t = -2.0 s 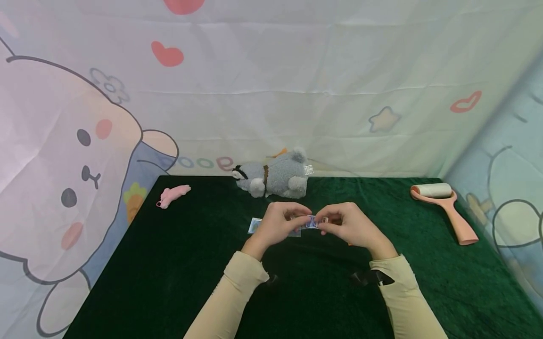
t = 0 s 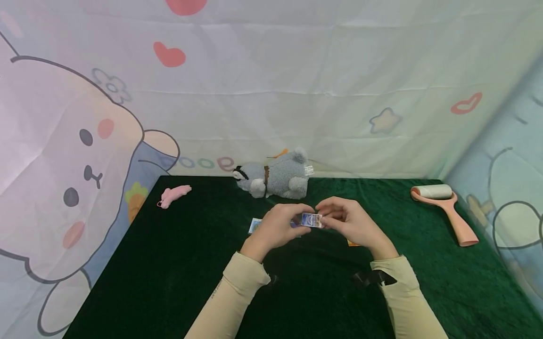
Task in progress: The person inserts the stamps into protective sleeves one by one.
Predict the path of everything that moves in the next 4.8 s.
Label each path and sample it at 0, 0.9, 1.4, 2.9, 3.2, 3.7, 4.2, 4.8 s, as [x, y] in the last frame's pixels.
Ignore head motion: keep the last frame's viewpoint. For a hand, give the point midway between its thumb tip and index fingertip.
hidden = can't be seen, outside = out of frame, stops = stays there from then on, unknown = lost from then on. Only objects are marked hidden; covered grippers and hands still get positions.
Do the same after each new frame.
blue-purple stamp: [311, 220] [309, 221] [312, 226] [313, 230] stops
clear plastic stamp sleeve: [304, 220] [307, 221] [312, 227] [313, 231] stops
left hand: [308, 218] [312, 219] [312, 220] [305, 220] [305, 219] [313, 215] [326, 215] [341, 213]
right hand: [314, 211] [312, 210] [314, 210] [329, 203] [332, 205] [343, 220] [347, 228] [348, 233]

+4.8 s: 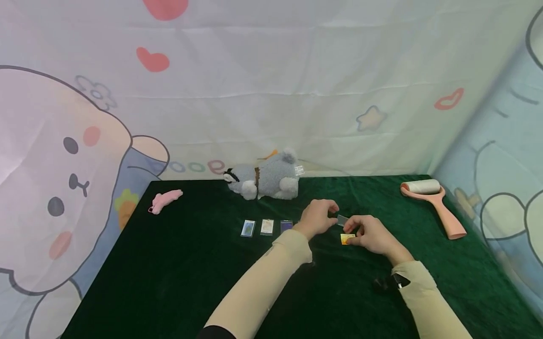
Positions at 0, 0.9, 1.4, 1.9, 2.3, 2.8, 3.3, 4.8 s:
yellow-orange stamp: [348, 239] [353, 240] [352, 234] [345, 223] [332, 220] [320, 212] [316, 208] [315, 205]
clear plastic stamp sleeve: [342, 220] [346, 222] [343, 216] [334, 211] [323, 206] [309, 205] [300, 207] [302, 212]
left hand: [332, 212] [339, 215] [337, 212] [327, 206] [316, 205] [305, 205] [296, 207] [297, 210]
right hand: [340, 231] [347, 229] [345, 224] [337, 218] [325, 214] [316, 207] [311, 205] [309, 204]

